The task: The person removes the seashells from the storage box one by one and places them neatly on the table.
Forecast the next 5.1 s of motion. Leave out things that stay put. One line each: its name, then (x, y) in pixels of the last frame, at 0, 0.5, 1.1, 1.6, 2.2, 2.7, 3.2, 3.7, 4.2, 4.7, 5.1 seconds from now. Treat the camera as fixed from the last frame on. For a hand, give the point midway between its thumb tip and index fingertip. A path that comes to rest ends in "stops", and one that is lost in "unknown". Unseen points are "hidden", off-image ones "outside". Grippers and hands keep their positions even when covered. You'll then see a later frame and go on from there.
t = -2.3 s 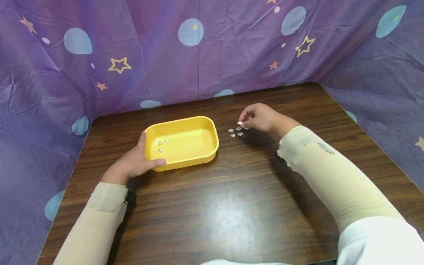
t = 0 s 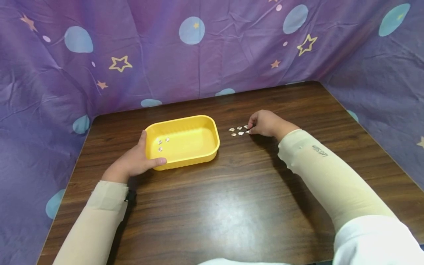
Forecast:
right hand: (256, 131) (232, 119) (194, 126) (174, 136) (167, 144) (168, 148) (170, 151) (176, 151) stops

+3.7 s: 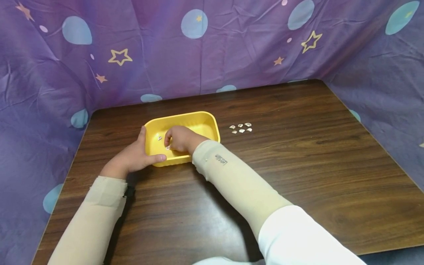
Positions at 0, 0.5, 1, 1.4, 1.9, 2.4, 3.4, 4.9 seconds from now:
small white seashell: (168, 148) (167, 148) (167, 148) (165, 148) (162, 141) (165, 129) (219, 114) (237, 138)
right hand: (176, 148) (175, 148) (175, 149) (173, 148) (170, 142) (174, 130) (226, 116) (243, 139)

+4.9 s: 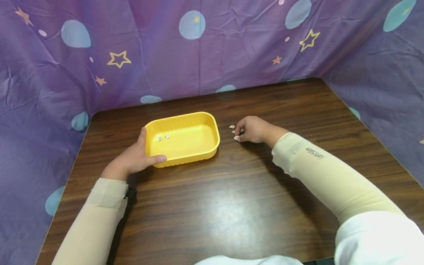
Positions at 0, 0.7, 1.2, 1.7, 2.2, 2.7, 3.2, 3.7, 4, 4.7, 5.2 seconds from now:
right hand: (243, 139) (243, 138) (243, 137) (243, 133) (224, 119) (196, 123) (179, 128) (173, 131) (173, 134) (174, 137) (175, 139)

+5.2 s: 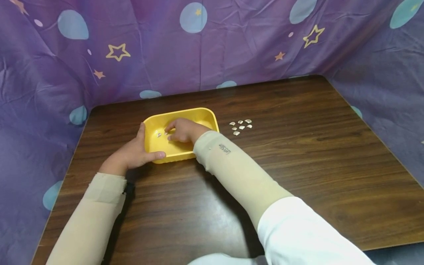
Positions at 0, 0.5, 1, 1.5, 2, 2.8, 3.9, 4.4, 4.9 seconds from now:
small white seashell: (167, 133) (172, 138) (173, 139) (173, 140) (172, 140) (170, 139) (174, 120) (202, 109) (229, 110)
right hand: (174, 135) (179, 138) (181, 139) (180, 141) (180, 142) (178, 140) (182, 121) (210, 111) (235, 112)

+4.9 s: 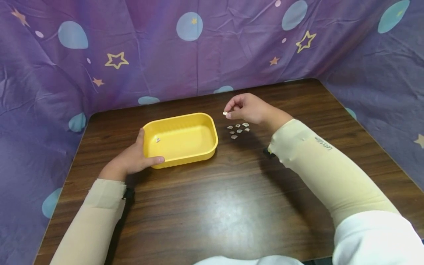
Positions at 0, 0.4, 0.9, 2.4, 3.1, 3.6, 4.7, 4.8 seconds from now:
small white seashell: (225, 113) (238, 120) (243, 133) stops
right hand: (232, 115) (245, 122) (248, 133) (240, 124) (197, 123) (180, 129) (164, 137) (164, 137)

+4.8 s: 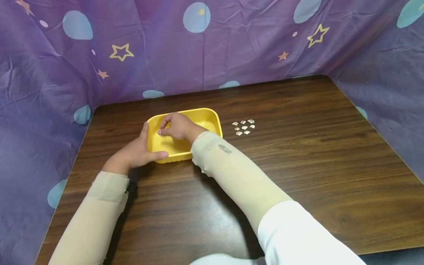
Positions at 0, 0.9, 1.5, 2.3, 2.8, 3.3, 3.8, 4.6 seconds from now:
small white seashell: (161, 135) (161, 135) (166, 138) (169, 142) (168, 143) (168, 143) (165, 137) (176, 112)
right hand: (169, 132) (171, 137) (173, 139) (178, 142) (177, 143) (176, 144) (174, 139) (184, 114)

